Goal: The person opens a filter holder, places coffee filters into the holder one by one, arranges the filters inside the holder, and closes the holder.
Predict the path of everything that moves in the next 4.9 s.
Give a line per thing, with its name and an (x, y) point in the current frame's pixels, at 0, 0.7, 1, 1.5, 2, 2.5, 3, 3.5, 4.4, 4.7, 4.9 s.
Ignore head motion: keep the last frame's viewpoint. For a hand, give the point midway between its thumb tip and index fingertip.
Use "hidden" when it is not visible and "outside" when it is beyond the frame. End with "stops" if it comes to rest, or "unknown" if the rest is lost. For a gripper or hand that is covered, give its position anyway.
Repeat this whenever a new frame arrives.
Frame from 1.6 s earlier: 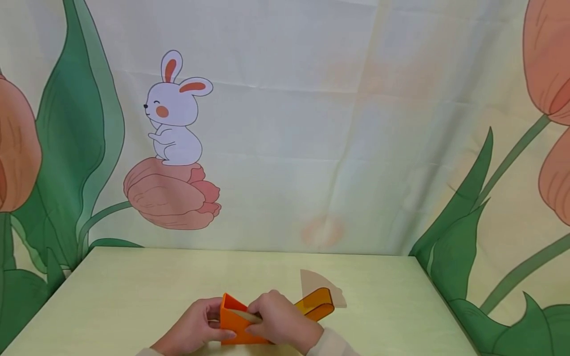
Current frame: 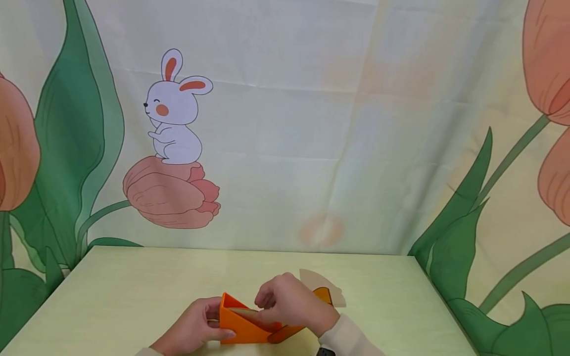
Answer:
right hand: (253, 297) (290, 256) (304, 259) (312, 270) (312, 270) (312, 269) (313, 271) (312, 270) (306, 267) (305, 263) (306, 260)

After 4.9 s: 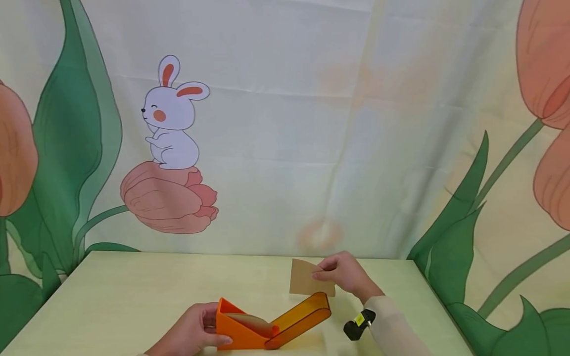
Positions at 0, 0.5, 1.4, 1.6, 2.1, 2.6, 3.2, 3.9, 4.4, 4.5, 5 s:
brown paper coffee filter: (309, 278) (302, 273) (272, 286) (268, 293) (260, 297) (253, 302) (248, 306) (246, 310) (245, 312) stops
right hand: (304, 264) (298, 260) (274, 270) (270, 275) (262, 280) (255, 285) (251, 291) (248, 296) (248, 298) (248, 298) (248, 304)

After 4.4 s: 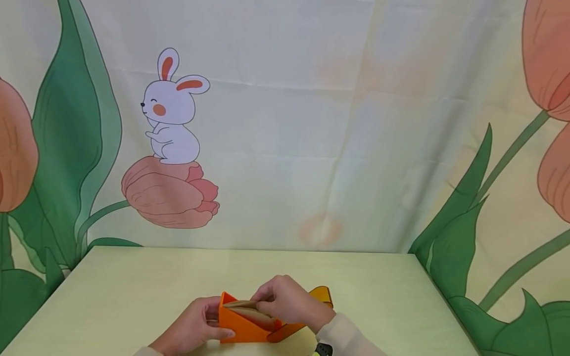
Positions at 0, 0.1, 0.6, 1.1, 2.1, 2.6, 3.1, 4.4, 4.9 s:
right hand: (250, 293) (250, 293) (250, 299) (250, 297) (265, 285) (300, 283) (308, 289) (268, 277) (247, 279)

